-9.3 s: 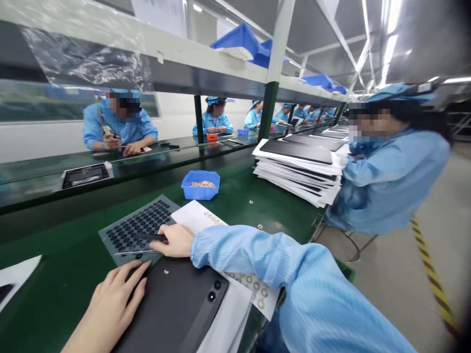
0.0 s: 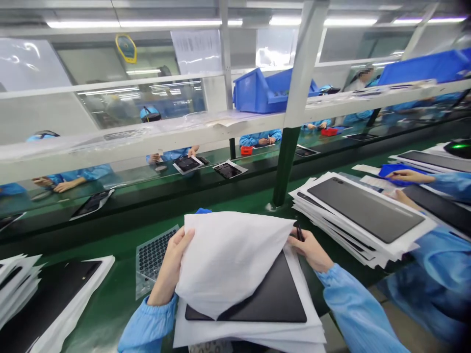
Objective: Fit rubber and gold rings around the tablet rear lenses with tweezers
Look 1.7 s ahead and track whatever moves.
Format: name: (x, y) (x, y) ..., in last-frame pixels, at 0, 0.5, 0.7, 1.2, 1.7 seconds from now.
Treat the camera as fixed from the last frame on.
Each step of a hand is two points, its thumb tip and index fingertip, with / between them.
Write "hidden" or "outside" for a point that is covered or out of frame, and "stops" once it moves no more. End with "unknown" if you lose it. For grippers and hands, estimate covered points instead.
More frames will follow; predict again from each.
black tweezers: (299, 232) (309, 215) (307, 216) (305, 211) hidden
white foam sheet: (232, 260) (244, 227) (248, 215) (257, 207) (270, 215)
left hand: (197, 229)/(201, 221) (206, 203)/(208, 205) (211, 195)/(212, 195) (228, 192)/(227, 191) (250, 194)/(248, 192)
right hand: (285, 234)/(286, 233) (288, 217)/(294, 227) (304, 211)/(298, 220) (298, 210)/(299, 220) unknown

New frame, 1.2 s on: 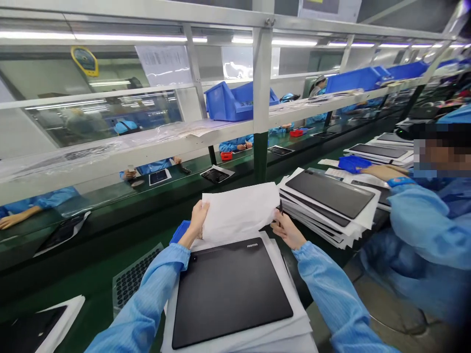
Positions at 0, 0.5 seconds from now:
white foam sheet: (239, 212) (253, 217)
left hand: (210, 201)/(209, 200) (232, 199)/(230, 198)

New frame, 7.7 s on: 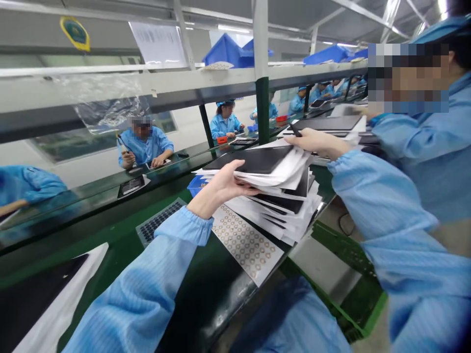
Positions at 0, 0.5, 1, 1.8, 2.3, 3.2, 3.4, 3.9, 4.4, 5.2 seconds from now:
black tweezers: (296, 130) (292, 154) (229, 208) (227, 212) (221, 218) (242, 259) (241, 258) (240, 257) (241, 257) (243, 261)
small stack of tablets with white sheets: (254, 165) (210, 184) (150, 307) (158, 315) (153, 301) stops
gold ring: hidden hidden hidden hidden (211, 242) (220, 288) (220, 287) (219, 286) (218, 286) hidden
right hand: (284, 138)/(290, 146) (266, 151)/(268, 169) (220, 192)/(222, 215) (216, 214)/(223, 217) (211, 218)/(217, 228) (233, 255)/(237, 268) (231, 255)/(235, 269) (229, 253)/(234, 268) (229, 255)/(233, 267) (233, 262)/(230, 268)

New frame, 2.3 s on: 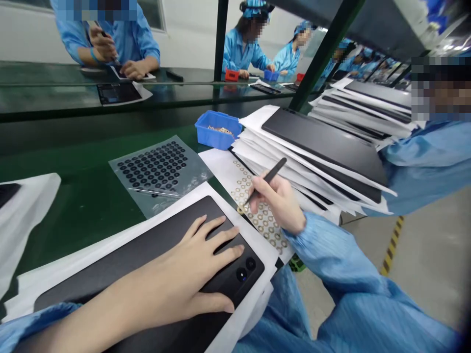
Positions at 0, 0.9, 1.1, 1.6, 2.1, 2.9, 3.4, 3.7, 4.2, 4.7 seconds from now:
black tweezers: (265, 181) (291, 239) (291, 239) (292, 239) (293, 239) (300, 246) (296, 250) (296, 251) (279, 226) (258, 129)
gold ring: (241, 209) (251, 264) (252, 263) (252, 263) (251, 262) hidden hidden (251, 261) (249, 258) hidden
left hand: (235, 305)/(248, 252) (229, 296)/(252, 271) (227, 295)/(253, 268) (227, 292)/(249, 268) (229, 295)/(249, 270) (235, 289)/(257, 265) (231, 284)/(255, 265) (237, 293)/(246, 251) (237, 290)/(247, 252) (235, 297)/(244, 257)
right hand: (252, 179)/(252, 192) (278, 232)/(277, 246) (277, 232)/(277, 248) (276, 230)/(277, 247) (274, 233)/(277, 247) (281, 242)/(278, 249) (272, 246)/(272, 255) (274, 249)/(274, 259) (259, 223)/(263, 231) (233, 131)/(241, 142)

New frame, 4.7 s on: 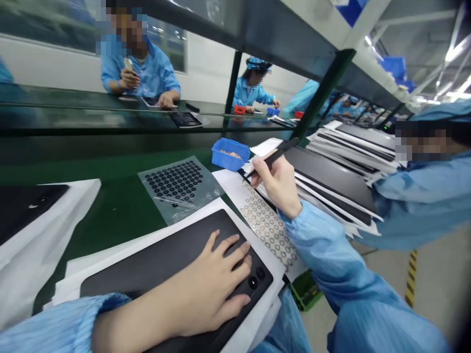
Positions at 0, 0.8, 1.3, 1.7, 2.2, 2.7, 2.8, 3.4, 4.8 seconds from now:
black tweezers: (271, 159) (226, 153) (204, 162) (176, 199) (175, 191) (170, 194) (171, 195) (174, 198) (271, 255)
small blue parts bin: (230, 154) (224, 155) (225, 164) stops
black rubber ring: hidden hidden hidden hidden hidden hidden hidden (165, 206) (263, 274)
left hand: (249, 300)/(255, 265) (223, 233)/(215, 210) (177, 243)/(176, 230) (174, 232)/(167, 235) (147, 203)/(134, 217) (163, 203)/(161, 207) (165, 204)/(164, 207) (169, 201)/(168, 206) (253, 291)/(261, 285)
right hand: (253, 158)/(257, 166) (227, 155)/(228, 152) (205, 170)/(206, 171) (168, 208)/(177, 210) (176, 196)/(176, 194) (164, 199)/(168, 205) (165, 201)/(169, 206) (168, 203)/(170, 209) (263, 274)/(268, 276)

